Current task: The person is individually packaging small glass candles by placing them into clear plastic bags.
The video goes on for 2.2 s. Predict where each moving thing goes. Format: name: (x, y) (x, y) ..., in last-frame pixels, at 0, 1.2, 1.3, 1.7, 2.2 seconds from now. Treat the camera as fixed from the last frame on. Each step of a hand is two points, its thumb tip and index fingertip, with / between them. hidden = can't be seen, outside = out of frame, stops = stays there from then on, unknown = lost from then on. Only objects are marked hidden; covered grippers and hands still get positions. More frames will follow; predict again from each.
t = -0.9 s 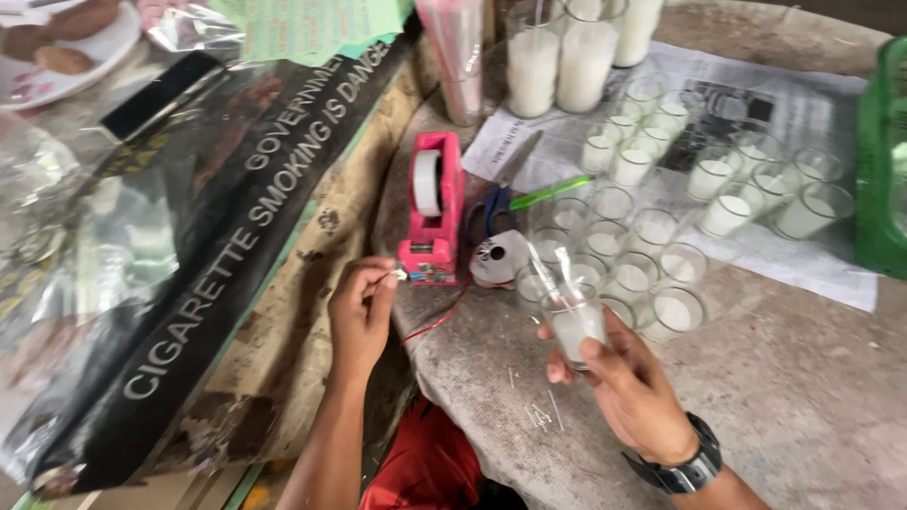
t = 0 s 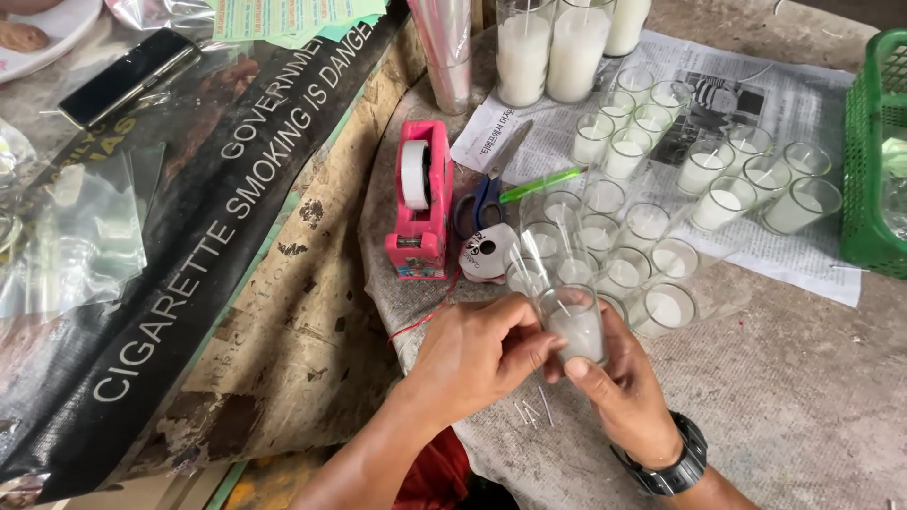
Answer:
small glass candle in clear plastic bag: (574, 324) (585, 338) (582, 337) (582, 341) (490, 365)
left hand: (559, 339)/(524, 340) (576, 356)/(526, 334) (573, 361)/(526, 330) (555, 361)/(533, 339) (510, 400)/(491, 344)
right hand: (571, 359)/(560, 302) (608, 342)/(556, 314) (604, 345)/(557, 307) (609, 349)/(553, 322) (582, 392)/(548, 328)

